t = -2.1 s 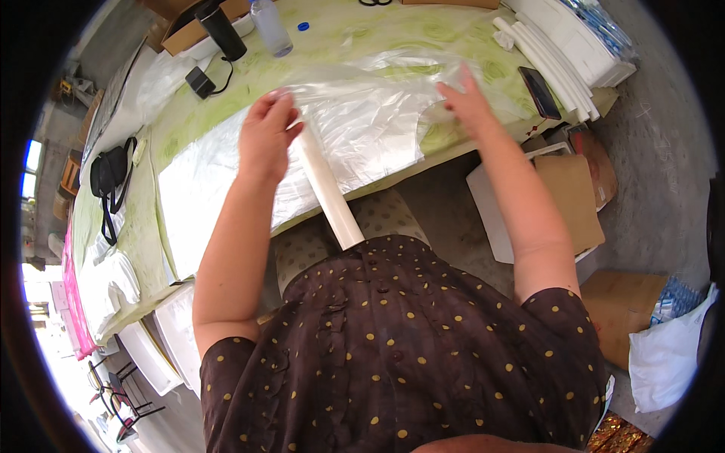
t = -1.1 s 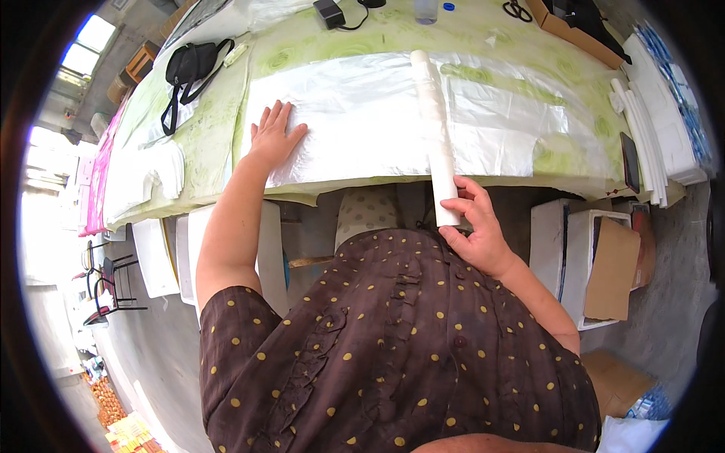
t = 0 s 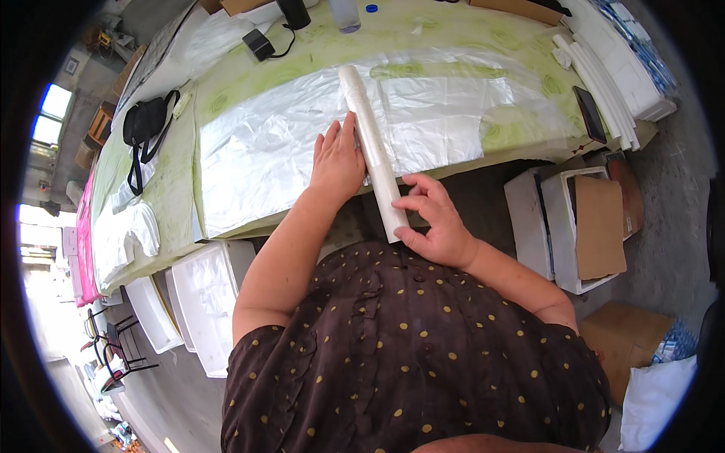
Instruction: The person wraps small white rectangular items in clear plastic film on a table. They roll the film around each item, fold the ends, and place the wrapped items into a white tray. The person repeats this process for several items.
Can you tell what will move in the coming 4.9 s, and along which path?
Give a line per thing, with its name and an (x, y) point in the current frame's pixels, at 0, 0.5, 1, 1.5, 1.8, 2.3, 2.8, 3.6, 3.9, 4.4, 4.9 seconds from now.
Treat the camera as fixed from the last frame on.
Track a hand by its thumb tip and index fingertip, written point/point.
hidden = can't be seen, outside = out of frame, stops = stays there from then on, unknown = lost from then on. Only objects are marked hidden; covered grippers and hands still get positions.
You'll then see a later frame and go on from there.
white foam tube: (373, 151) (368, 154) (370, 142) (362, 148) (329, 153) (319, 157) (323, 155) (325, 152) (326, 155) (301, 166) (266, 183)
clear plastic bag: (365, 127) (360, 128) (364, 123) (356, 121) (326, 134) (320, 128) (321, 130) (330, 127) (323, 131) (298, 143) (261, 158)
left hand: (357, 147)/(347, 115) (358, 142)/(363, 112) (357, 156)/(352, 117) (366, 146)/(362, 130) (367, 155)/(354, 127) (356, 166)/(339, 135) (358, 167)/(339, 135) (362, 171)/(344, 138) (354, 173)/(349, 140) (298, 178)/(293, 160) (266, 201)/(253, 178)
right hand: (398, 234)/(395, 205) (380, 247)/(366, 215) (379, 228)/(367, 193) (377, 215)/(372, 188) (387, 172)/(387, 150) (353, 95)/(358, 72) (548, 59)/(571, 60) (342, 92)/(347, 66) (303, 198)/(284, 178) (323, 236)/(308, 221) (337, 253)/(329, 249)

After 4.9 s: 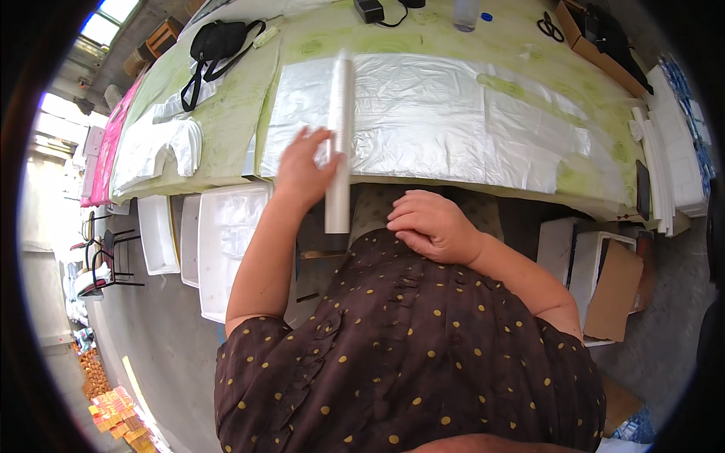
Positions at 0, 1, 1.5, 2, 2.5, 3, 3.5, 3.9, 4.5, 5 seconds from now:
white foam tube: (340, 142) (349, 146) (398, 138) (432, 126) (449, 147) (457, 161) (454, 158) (454, 159) (494, 219) (500, 258)
clear plastic bag: (341, 116) (338, 107) (382, 101) (414, 111) (431, 135) (437, 147) (435, 144) (436, 142) (436, 134) (458, 130)
left hand: (335, 159)/(329, 132) (338, 133)/(326, 107) (404, 152)/(371, 111) (423, 121)/(402, 86) (397, 62)/(374, 42) (401, 75)/(399, 75) (394, 66)/(396, 75) (404, 71)/(400, 82) (409, 73)/(395, 74) (455, 66)/(434, 46)
right hand: (400, 235)/(395, 228) (388, 239)/(385, 180) (409, 240)/(419, 164) (443, 229)/(451, 170) (475, 252)/(476, 197) (485, 260)/(483, 207) (486, 254)/(483, 202) (481, 243)/(480, 186) (523, 313)/(529, 267) (525, 335)/(530, 300)

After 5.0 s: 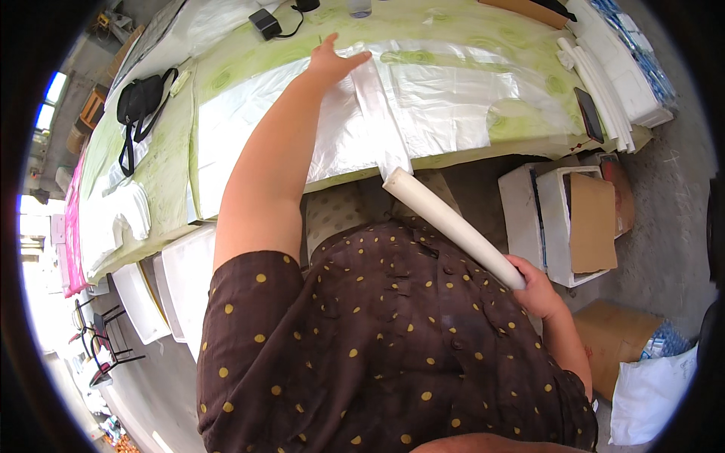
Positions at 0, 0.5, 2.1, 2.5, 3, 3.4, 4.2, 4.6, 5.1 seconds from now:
white foam tube: (457, 226) (469, 132) (450, 58) (466, 72) stops
clear plastic bag: (379, 116) (385, 119) (379, 115) (376, 118) (382, 127) (388, 131) (392, 139) (392, 134) (390, 114)
left hand: (357, 54)/(335, 42) (390, 188)/(396, 134) (373, 189)/(383, 135) (371, 188)/(377, 149) (402, 198)/(402, 151) (414, 207)/(414, 152) (384, 177)/(402, 160) (388, 167)/(398, 150) (384, 140)/(359, 97)
right hand: (510, 293)/(503, 258) (521, 215)/(515, 177) (476, 119)/(478, 93) (396, 188)/(393, 179) (397, 181)/(395, 186) (404, 182)/(398, 189) (413, 194)/(406, 201) (419, 169)/(415, 150) (403, 120)/(408, 124)

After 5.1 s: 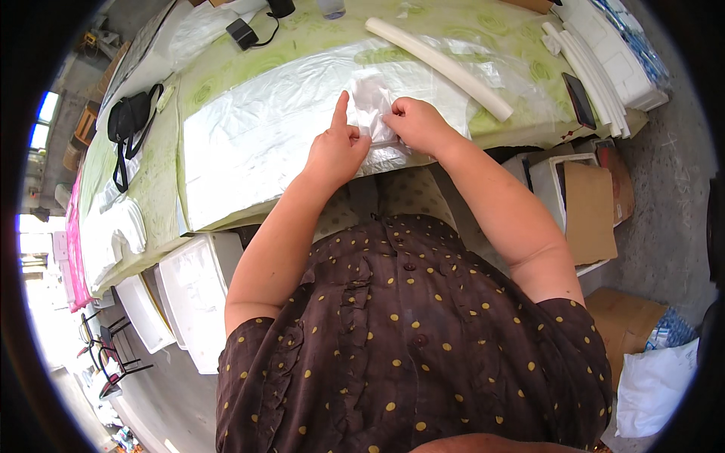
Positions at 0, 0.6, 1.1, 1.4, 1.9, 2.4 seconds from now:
clear plastic bag: (374, 113) (383, 110) (378, 114) (385, 128) (394, 146) (402, 134)
left hand: (366, 140)/(339, 99) (395, 144)/(382, 98) (397, 153)/(379, 106) (394, 175)/(387, 121) (379, 181)/(397, 138) (384, 158)/(393, 134)
right hand: (385, 119)/(391, 123) (392, 115)/(396, 105) (395, 125)/(395, 109) (402, 145)/(397, 135) (422, 168)/(416, 152) (423, 164)/(412, 148)

